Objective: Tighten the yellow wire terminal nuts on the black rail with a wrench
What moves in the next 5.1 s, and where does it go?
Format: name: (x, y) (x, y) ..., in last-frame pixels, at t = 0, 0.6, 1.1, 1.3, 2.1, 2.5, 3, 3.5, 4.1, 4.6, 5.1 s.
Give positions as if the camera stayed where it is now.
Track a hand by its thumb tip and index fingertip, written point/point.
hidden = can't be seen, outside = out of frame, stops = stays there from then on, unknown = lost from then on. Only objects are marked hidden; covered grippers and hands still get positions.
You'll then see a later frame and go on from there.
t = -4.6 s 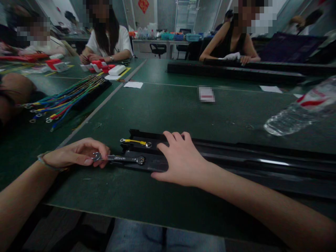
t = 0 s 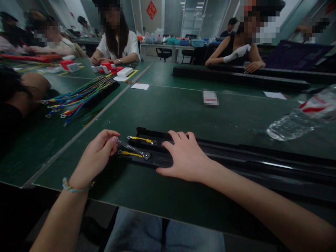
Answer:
silver ratchet wrench: (133, 149) (126, 156) (131, 149) (131, 147) (126, 156) (128, 152) (133, 146) (128, 153) (127, 153) (132, 147) (130, 149)
left hand: (117, 138)/(121, 136) (104, 159)/(109, 147) (113, 143)/(115, 132) (116, 140)/(117, 131) (109, 161)/(106, 153) (112, 155)/(110, 142) (122, 149)/(117, 131) (112, 154)/(109, 146) (110, 157)/(109, 146) (119, 150)/(116, 132) (115, 150)/(114, 139)

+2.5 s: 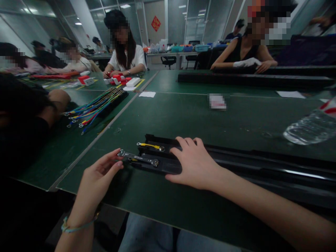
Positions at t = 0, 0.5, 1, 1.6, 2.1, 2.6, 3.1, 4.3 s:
silver ratchet wrench: (138, 158) (142, 153) (137, 159) (137, 159) (141, 153) (139, 156) (137, 162) (141, 154)
left hand: (124, 162)/(121, 149) (133, 156)/(128, 139) (123, 161)/(121, 153) (121, 163)/(120, 153) (130, 157)/(126, 140) (126, 157)/(125, 146) (118, 160)/(121, 157) (127, 158)/(125, 143)

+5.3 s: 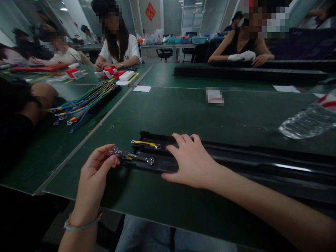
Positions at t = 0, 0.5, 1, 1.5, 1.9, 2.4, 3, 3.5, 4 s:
left hand: (116, 157)/(114, 145) (128, 161)/(119, 137) (115, 157)/(114, 149) (112, 158)/(111, 154) (122, 158)/(116, 139) (118, 157)/(117, 143) (112, 159)/(110, 155) (115, 159)/(114, 145) (125, 161)/(118, 139)

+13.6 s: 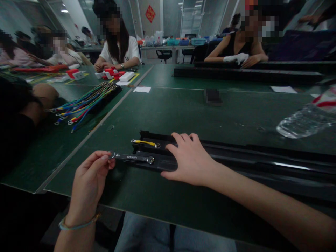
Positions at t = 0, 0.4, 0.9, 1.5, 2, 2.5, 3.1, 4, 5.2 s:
left hand: (109, 157)/(110, 154) (108, 157)/(109, 155) (109, 157)/(113, 148) (107, 158)/(110, 156) (109, 158)/(109, 151) (115, 155)/(116, 142) (118, 157)/(117, 142) (119, 152)/(120, 141) (109, 169)/(115, 158)

